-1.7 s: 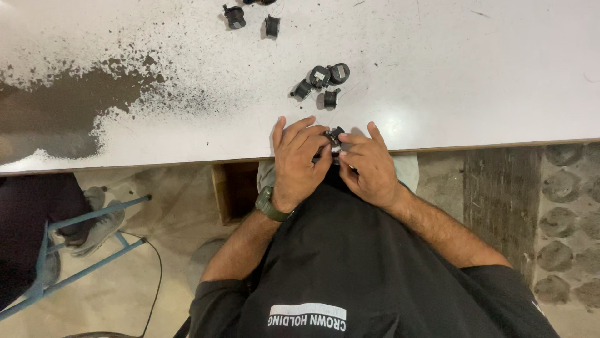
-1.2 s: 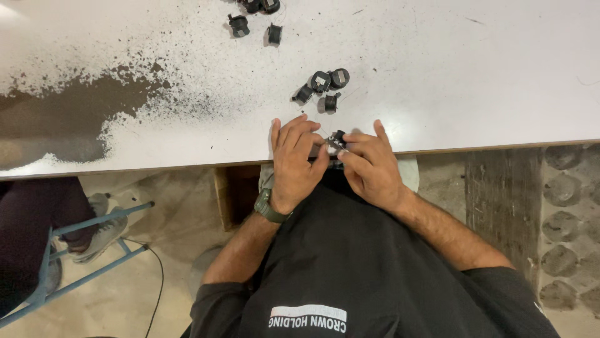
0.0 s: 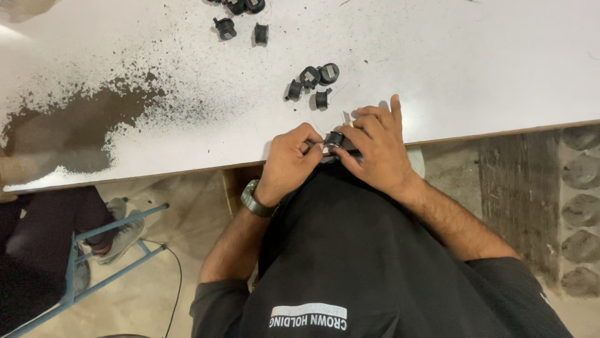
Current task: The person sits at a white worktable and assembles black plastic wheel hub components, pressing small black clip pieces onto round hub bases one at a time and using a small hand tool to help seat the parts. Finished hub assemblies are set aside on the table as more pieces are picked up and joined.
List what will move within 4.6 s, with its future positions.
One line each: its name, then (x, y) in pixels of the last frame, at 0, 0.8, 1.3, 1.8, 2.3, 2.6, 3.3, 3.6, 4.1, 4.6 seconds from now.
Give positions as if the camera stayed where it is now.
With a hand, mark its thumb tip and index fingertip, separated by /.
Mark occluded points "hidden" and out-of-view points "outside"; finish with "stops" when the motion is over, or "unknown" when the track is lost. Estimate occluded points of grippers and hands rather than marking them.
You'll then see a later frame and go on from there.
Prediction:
small blade knife with taped handle: (348, 122) (347, 158) (378, 114) (342, 110) (347, 115) (353, 146) (345, 153) stops
small black plastic spool: (334, 140) (339, 137) (433, 35) stops
small black plastic spool: (322, 99) (322, 99) (328, 111) (324, 129) (328, 129) (327, 130) (327, 132) stops
left hand: (320, 145)/(317, 145) (330, 146)/(327, 145) (335, 120)/(331, 101) (318, 139)/(317, 119) (318, 142)/(318, 136) (317, 142)/(318, 138) (318, 143)/(319, 139) (325, 144)/(323, 140) (319, 141)/(319, 137) (318, 142)/(317, 135)
right hand: (338, 151)/(340, 130) (346, 157)/(344, 152) (381, 131)/(372, 124) (332, 140)/(337, 122) (335, 141)/(342, 127) (351, 149)/(353, 140) (340, 148)/(337, 143) (339, 152)/(337, 145) (338, 152)/(337, 151) (337, 149)/(333, 145)

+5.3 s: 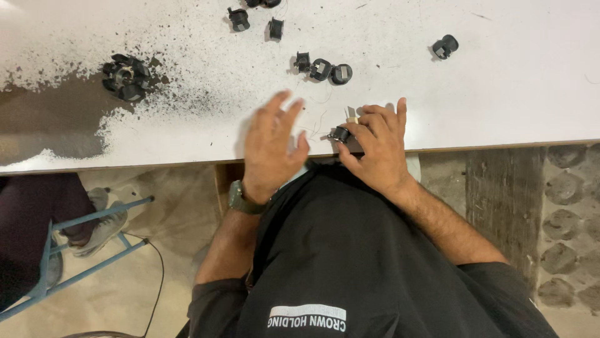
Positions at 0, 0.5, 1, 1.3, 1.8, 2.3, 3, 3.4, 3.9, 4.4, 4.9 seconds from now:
small blade knife with taped handle: (352, 117) (349, 120) (352, 123) (348, 124) (347, 125) (346, 124) (357, 120) (354, 164) (363, 158) (381, 115) (356, 120)
small black plastic spool: (339, 134) (340, 140) (340, 139) (338, 141) (339, 142) (339, 141) (340, 140) (344, 141) (356, 130) (412, 76) (412, 76)
small black plastic spool: (340, 74) (340, 74) (340, 74) (340, 74) (340, 74) (340, 74) (340, 74) (340, 74) (340, 74) (336, 107) (345, 140)
left hand: (302, 128)/(298, 102) (324, 145)/(326, 138) (325, 151)/(328, 144) (324, 148)/(325, 140) (320, 146)/(320, 141) (320, 146)/(320, 142) (323, 144)/(320, 142) (333, 148)/(329, 145) (344, 143)/(338, 137) (335, 116)/(331, 94) (347, 153)/(345, 115)
right hand: (342, 146)/(346, 127) (342, 150)/(344, 132) (339, 151)/(346, 135) (337, 154)/(345, 135) (337, 155)/(344, 137) (337, 156)/(343, 137) (341, 153)/(348, 133) (348, 161)/(349, 151) (358, 146)/(358, 140) (374, 135)/(367, 120) (344, 155)/(345, 127)

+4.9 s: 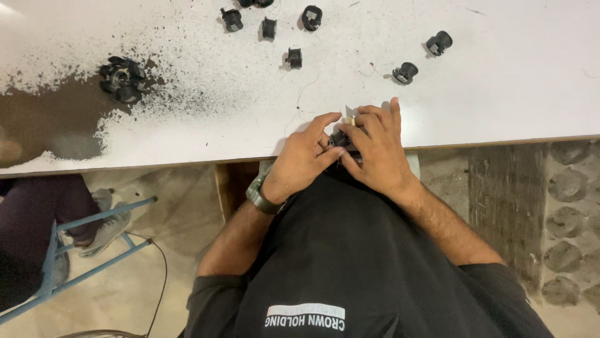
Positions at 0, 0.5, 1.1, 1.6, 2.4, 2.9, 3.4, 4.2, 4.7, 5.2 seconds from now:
small blade knife with taped handle: (351, 118) (348, 121) (354, 119) (348, 158) (345, 156) (344, 155) (345, 157) (351, 126) (344, 120) (341, 121)
small black plastic spool: (338, 139) (330, 134) (331, 132) (331, 132) (330, 131) (329, 132) (330, 132) (329, 130) (329, 135) (330, 139)
left hand: (342, 152)/(339, 113) (320, 158)/(309, 127) (292, 173)/(277, 151) (321, 142)/(318, 135) (320, 142)/(318, 135) (322, 145)/(322, 144) (319, 144)/(319, 141) (319, 142)/(312, 118) (313, 143)/(312, 137) (316, 140)/(313, 137)
right hand: (340, 154)/(340, 126) (332, 148)/(341, 130) (334, 149)/(346, 130) (340, 153)/(340, 144) (339, 152)/(337, 144) (337, 153)/(335, 144) (339, 151)/(338, 147) (351, 143)/(344, 133) (331, 146)/(336, 129) (333, 151)/(334, 130)

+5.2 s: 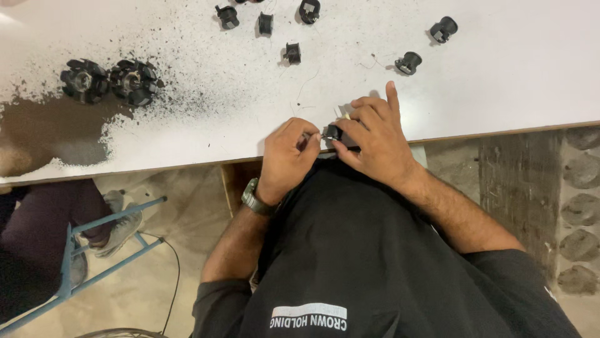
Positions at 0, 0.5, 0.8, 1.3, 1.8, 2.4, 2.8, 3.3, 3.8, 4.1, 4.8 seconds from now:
small blade knife with taped handle: (344, 115) (350, 158) (350, 157) (380, 114) (353, 108) (363, 127) (358, 150) (357, 151) (352, 154) (350, 154) (358, 109)
small black plastic spool: (333, 134) (336, 134) (336, 133) (396, 71) stops
small black plastic spool: (292, 54) (292, 54) (292, 54) (292, 54) (340, 127) (342, 127) (342, 126) (342, 126) (337, 126) (337, 128) (343, 127)
left hand: (319, 136)/(316, 133) (324, 142)/(319, 139) (326, 143)/(319, 141) (304, 77)/(272, 27) (342, 124)/(338, 105) (334, 143)/(332, 126) (332, 139)/(331, 130) (336, 135)/(335, 130) (329, 137)/(330, 133) (328, 137)/(330, 133) (319, 131)/(322, 124)
right hand: (337, 146)/(337, 124) (342, 156)/(343, 147) (342, 152)/(341, 146) (378, 119)/(381, 109) (338, 141)/(345, 117) (357, 141)/(352, 132) (352, 145)/(353, 139) (351, 148)/(351, 141) (347, 151)/(347, 147) (348, 145)/(343, 143) (344, 139)/(346, 119)

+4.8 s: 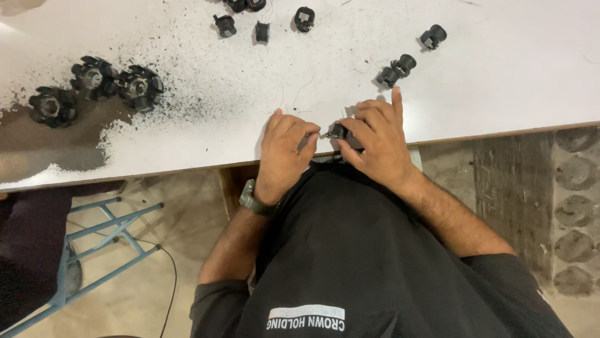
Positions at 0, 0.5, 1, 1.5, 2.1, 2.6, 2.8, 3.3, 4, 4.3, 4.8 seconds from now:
small blade knife with taped handle: (352, 114) (349, 118) (353, 116) (351, 160) (454, 90) (432, 80) (329, 107) (256, 124) (376, 114) (360, 120) (359, 122)
small black plastic spool: (337, 131) (336, 136) (335, 137) (339, 138) (409, 86) hidden hidden hidden hidden hidden hidden
round black spoked hub with metal centre: (140, 87) (140, 87) (140, 87) (140, 87) (140, 87) (140, 87) (140, 87) (144, 81) (328, 123) stops
left hand: (315, 135)/(317, 128) (325, 146)/(326, 142) (321, 144)/(316, 142) (330, 146)/(324, 143) (416, 114)/(437, 65) (339, 130)/(342, 89) (263, 174)/(259, 150) (182, 76)/(125, 53) (348, 144)/(322, 104) (345, 132)/(335, 119) (335, 136)/(335, 117)
right hand: (339, 143)/(341, 124) (335, 147)/(340, 127) (339, 148)/(342, 128) (343, 154)/(343, 149) (448, 96)/(474, 81) (430, 83)/(433, 84) (334, 112)/(339, 103) (257, 129)/(248, 122) (375, 121)/(387, 114) (357, 122)/(366, 116) (354, 125)/(362, 116)

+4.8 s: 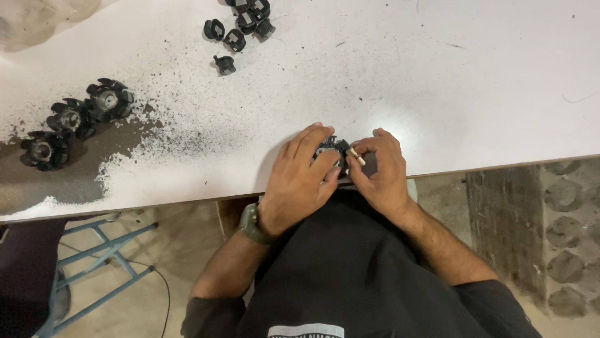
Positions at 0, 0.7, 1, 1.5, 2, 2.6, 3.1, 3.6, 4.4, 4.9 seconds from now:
small blade knife with taped handle: (355, 155) (355, 171) (354, 171) (354, 171) (354, 168) (359, 162) (362, 161) (359, 175) (384, 145) (393, 123)
round black spoked hub with metal centre: (328, 158) (331, 160) (331, 161) (332, 160) (336, 163) (337, 163) (337, 163) (340, 165) (366, 143) (430, 93)
left hand: (333, 171)/(333, 154) (336, 166)/(335, 158) (337, 158)/(333, 154) (333, 162)/(329, 159) (331, 162)/(323, 154) (336, 161)/(331, 145) (331, 161)/(333, 152) (331, 160)/(330, 152) (299, 157)/(293, 143) unknown
right hand: (351, 158)/(358, 150) (348, 170)/(350, 162) (347, 170)/(351, 162) (348, 170)/(351, 163) (350, 169)/(356, 164) (356, 163)/(363, 159) (352, 161)/(356, 153) (348, 170)/(352, 162) (376, 143)/(378, 138) (392, 125)/(396, 117)

